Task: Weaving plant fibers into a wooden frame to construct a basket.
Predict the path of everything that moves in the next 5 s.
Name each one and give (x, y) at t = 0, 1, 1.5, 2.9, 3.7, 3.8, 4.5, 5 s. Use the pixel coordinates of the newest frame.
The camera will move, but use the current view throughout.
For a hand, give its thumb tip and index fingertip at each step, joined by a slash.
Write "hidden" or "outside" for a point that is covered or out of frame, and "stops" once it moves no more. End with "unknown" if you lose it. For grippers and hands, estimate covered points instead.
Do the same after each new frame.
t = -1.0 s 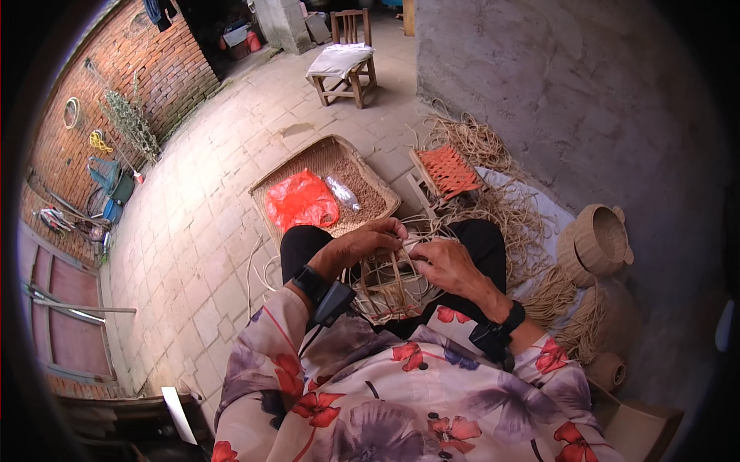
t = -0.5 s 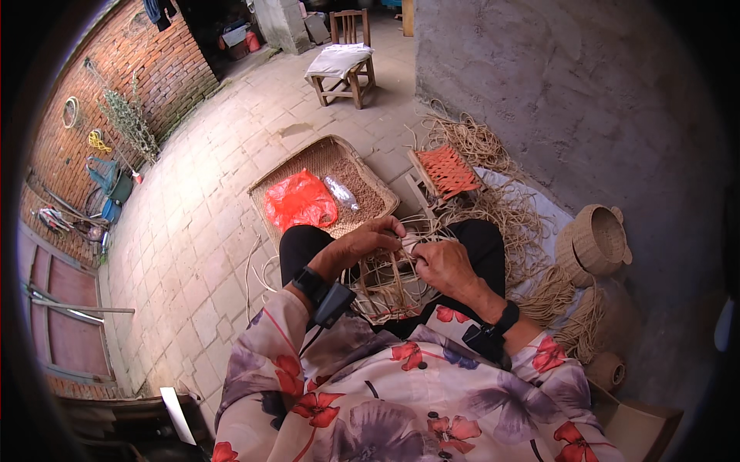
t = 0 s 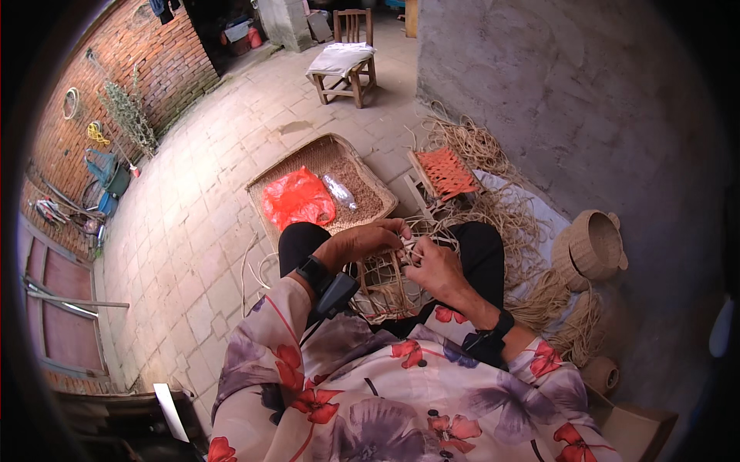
long plant fiber strand: (408, 248) (479, 227) (461, 249) (434, 247) (460, 237) (467, 237) (436, 246) (413, 235)
left hand: (402, 248)/(409, 241) (406, 244)/(402, 244) (409, 246)/(406, 246) (412, 262)/(404, 254) (400, 242)/(392, 243) (403, 242)/(395, 242) (398, 246)/(399, 250) (398, 258)/(396, 252)
right hand: (410, 266)/(420, 254) (582, 214)/(579, 223) (557, 236)/(557, 239) (428, 250)/(429, 267) (596, 218)/(594, 222) (549, 230)/(546, 231) (407, 273)/(409, 249) (416, 236)/(424, 238)

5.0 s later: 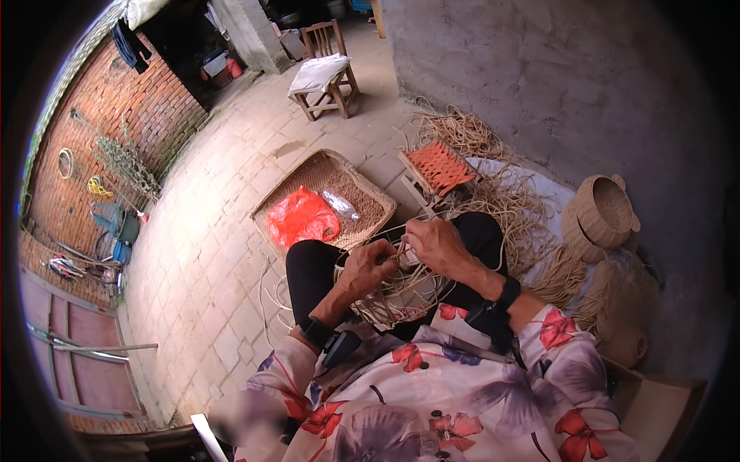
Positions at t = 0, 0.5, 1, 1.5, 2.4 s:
partly woven wooden basket frame: (387, 288) (386, 289) (398, 278) (392, 283) (397, 267)
long plant fiber strand: (405, 238) (459, 228) (482, 241) (408, 235) (424, 249)
left hand: (394, 263)/(391, 258) (391, 252)/(388, 256) (387, 238)/(386, 246) (390, 241)/(388, 247) (380, 222)/(380, 228)
right hand: (406, 239)/(416, 239) (536, 210)/(534, 201) (580, 261)/(582, 252) (413, 245)/(416, 239) (441, 280)/(446, 277)

